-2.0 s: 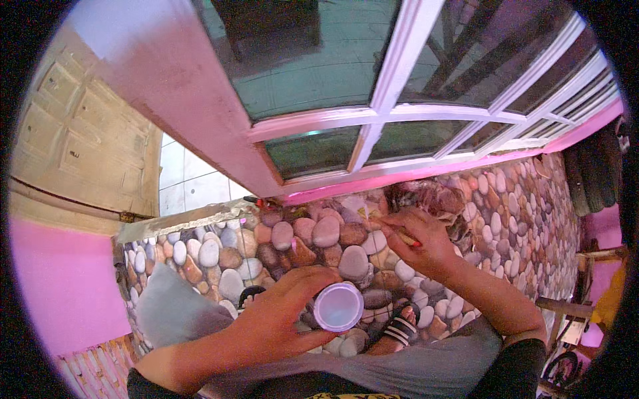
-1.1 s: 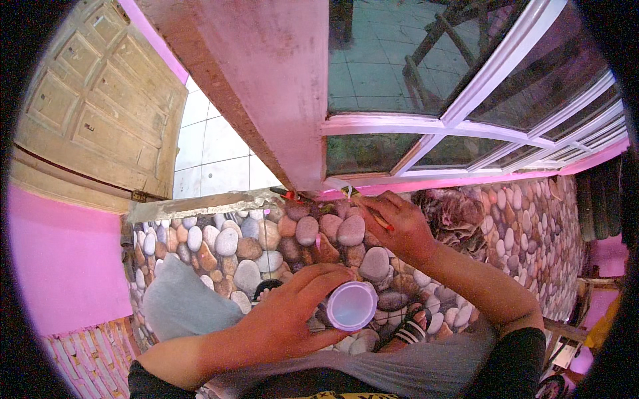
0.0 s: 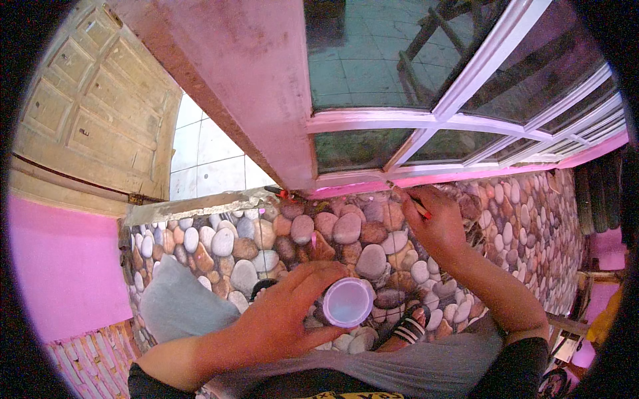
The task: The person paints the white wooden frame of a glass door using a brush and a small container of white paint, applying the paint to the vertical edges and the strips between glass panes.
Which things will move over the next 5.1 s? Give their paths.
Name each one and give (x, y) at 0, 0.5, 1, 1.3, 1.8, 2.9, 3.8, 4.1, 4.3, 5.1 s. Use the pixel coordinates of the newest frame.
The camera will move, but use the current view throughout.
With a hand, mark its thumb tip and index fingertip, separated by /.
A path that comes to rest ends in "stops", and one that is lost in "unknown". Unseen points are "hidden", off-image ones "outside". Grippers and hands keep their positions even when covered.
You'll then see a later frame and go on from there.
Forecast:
small plastic paint cup: (346, 302) (320, 249) (339, 253) (334, 246) (334, 256) (339, 267) (343, 270) (342, 271) (344, 274) (349, 283)
wooden-handled paintbrush: (402, 194) (395, 259) (371, 263) (389, 236) (389, 205) (373, 200) (401, 205) (399, 198) (408, 199) (347, 223)
left hand: (341, 329)/(345, 274) (326, 271)/(313, 224) (339, 276)/(336, 229) (338, 269)/(329, 223) (339, 276)/(326, 235) (343, 288)/(336, 247) (348, 295)/(340, 251) (347, 294)/(339, 249) (347, 296)/(339, 253) (348, 307)/(345, 260)
right hand: (404, 200)/(405, 190) (418, 269)/(414, 256) (380, 279)/(377, 267) (409, 233)/(406, 231) (406, 211)/(400, 203) (380, 218)/(378, 205) (406, 214)/(407, 201) (400, 211)/(401, 198) (412, 210)/(413, 196) (356, 243)/(350, 228)

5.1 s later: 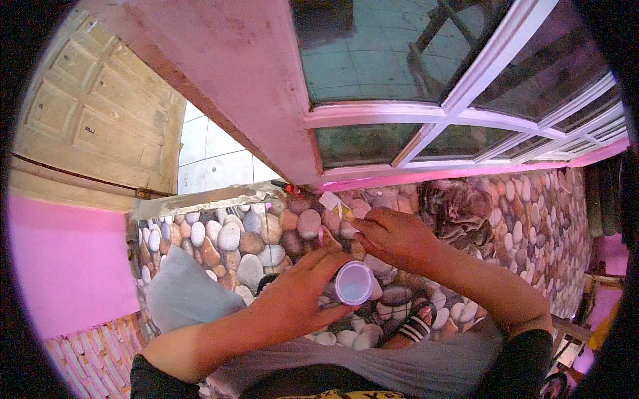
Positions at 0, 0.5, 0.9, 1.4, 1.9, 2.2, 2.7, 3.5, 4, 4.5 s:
small plastic paint cup: (352, 283) (348, 285) (350, 286) (353, 289) (356, 292) (358, 295) (354, 301) (312, 317) (271, 301) (269, 305)
wooden-handled paintbrush: (353, 220) (346, 212) (364, 206) (362, 211) (356, 222) (351, 206) (347, 200) (322, 235) (311, 226) (312, 220)
left hand: (351, 307)/(349, 259) (348, 308)/(344, 260) (348, 310)/(344, 263) (352, 314)/(350, 265) (353, 317)/(353, 267) (353, 319)/(355, 271) (352, 326)/(352, 272) (313, 350)/(321, 277) (291, 333)/(275, 264) (288, 340)/(269, 270)
right hand: (362, 241)/(356, 225) (354, 228)/(350, 209) (369, 222)/(366, 201) (368, 227)/(365, 209) (364, 245)/(359, 228) (359, 219)/(352, 199) (347, 213)/(346, 191) (324, 259)/(321, 241) (314, 237)/(308, 233) (315, 229)/(307, 227)

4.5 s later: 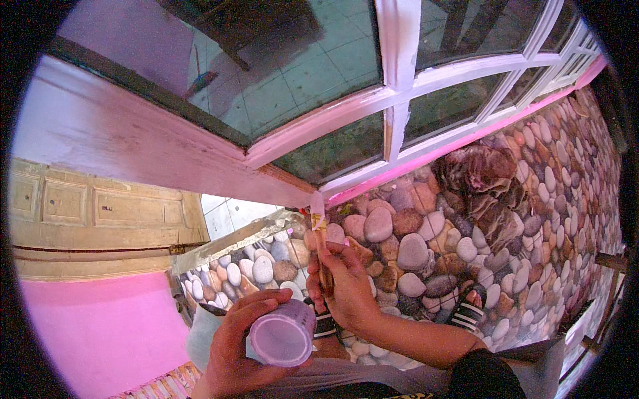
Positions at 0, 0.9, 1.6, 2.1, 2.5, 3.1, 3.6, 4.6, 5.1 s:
small plastic paint cup: (283, 336) (281, 335) (280, 334) (278, 335) (275, 336) (273, 336) (267, 316) (272, 273) (276, 267)
wooden-handled paintbrush: (321, 240) (312, 236) (306, 234) (300, 235) (299, 234) (310, 233) (328, 233) (276, 275) (284, 280)
right hand: (325, 248)/(319, 248) (319, 249)/(314, 249) (318, 252)/(310, 249) (314, 257)/(304, 250) (319, 257)/(305, 251) (327, 253)/(315, 246) (339, 244)/(332, 245) (306, 305)/(283, 278) (317, 308)/(304, 280)

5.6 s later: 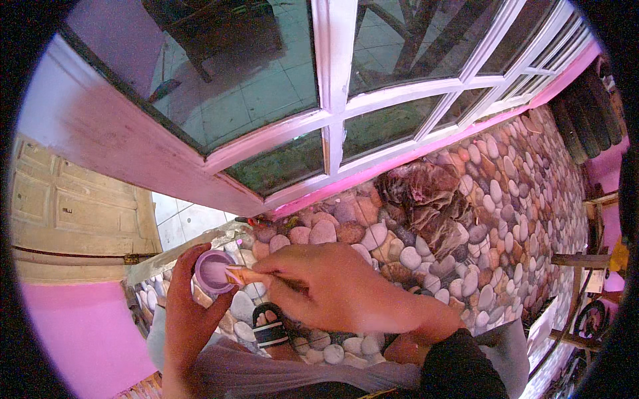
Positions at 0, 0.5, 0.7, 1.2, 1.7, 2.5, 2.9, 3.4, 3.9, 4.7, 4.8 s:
small plastic paint cup: (215, 272) (221, 274) (221, 274) (192, 281) (193, 288) (195, 289) (197, 289) (197, 289) (199, 292) stops
wooden-handled paintbrush: (252, 276) (276, 279) (289, 271) (283, 235) (268, 228) (262, 227) (266, 231) (267, 232) (270, 232) (264, 232) (270, 233)
left hand: (232, 292)/(206, 249) (239, 293)/(208, 250) (239, 295)/(207, 251) (218, 303)/(179, 257) (220, 308)/(179, 263) (223, 311)/(182, 261) (225, 310)/(184, 262) stops
right hand: (271, 286)/(263, 267) (303, 285)/(293, 268) (312, 276)/(302, 264) (295, 253)/(290, 243) (274, 252)/(275, 233) (269, 247)/(270, 233) (274, 253)/(275, 241) (276, 258)/(278, 247) (278, 258)/(280, 248) (271, 257)/(274, 243) (276, 259)/(279, 246)

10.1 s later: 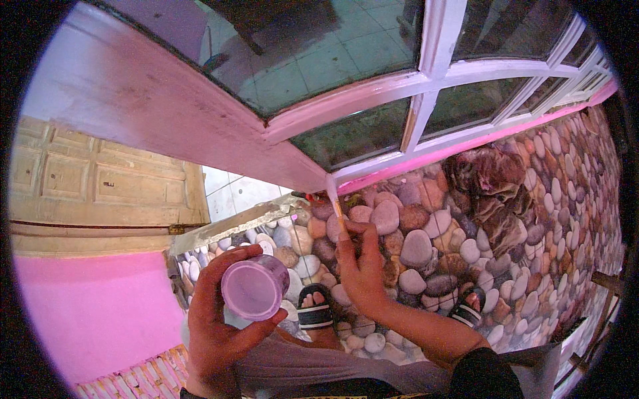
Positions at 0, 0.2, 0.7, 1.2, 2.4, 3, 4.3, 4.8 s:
small plastic paint cup: (255, 288) (254, 288) (254, 287) (252, 287) (223, 300) (220, 298) (211, 289) (201, 288)
wooden-handled paintbrush: (339, 214) (329, 214) (310, 212) (307, 220) (279, 172) (256, 159) (304, 223) (277, 170)
left hand: (284, 316)/(240, 253) (285, 316)/(239, 253) (283, 315)/(238, 251) (283, 314)/(237, 253) (257, 331)/(205, 264) (256, 331)/(206, 263) (246, 321)/(193, 255) (237, 320)/(185, 255)
right hand: (340, 238)/(344, 232) (332, 237)/(335, 228) (317, 246)/(318, 228) (318, 249)/(323, 228) (292, 226)/(289, 187) (275, 210)/(280, 181) (318, 258)/(317, 236) (295, 208)/(297, 179)

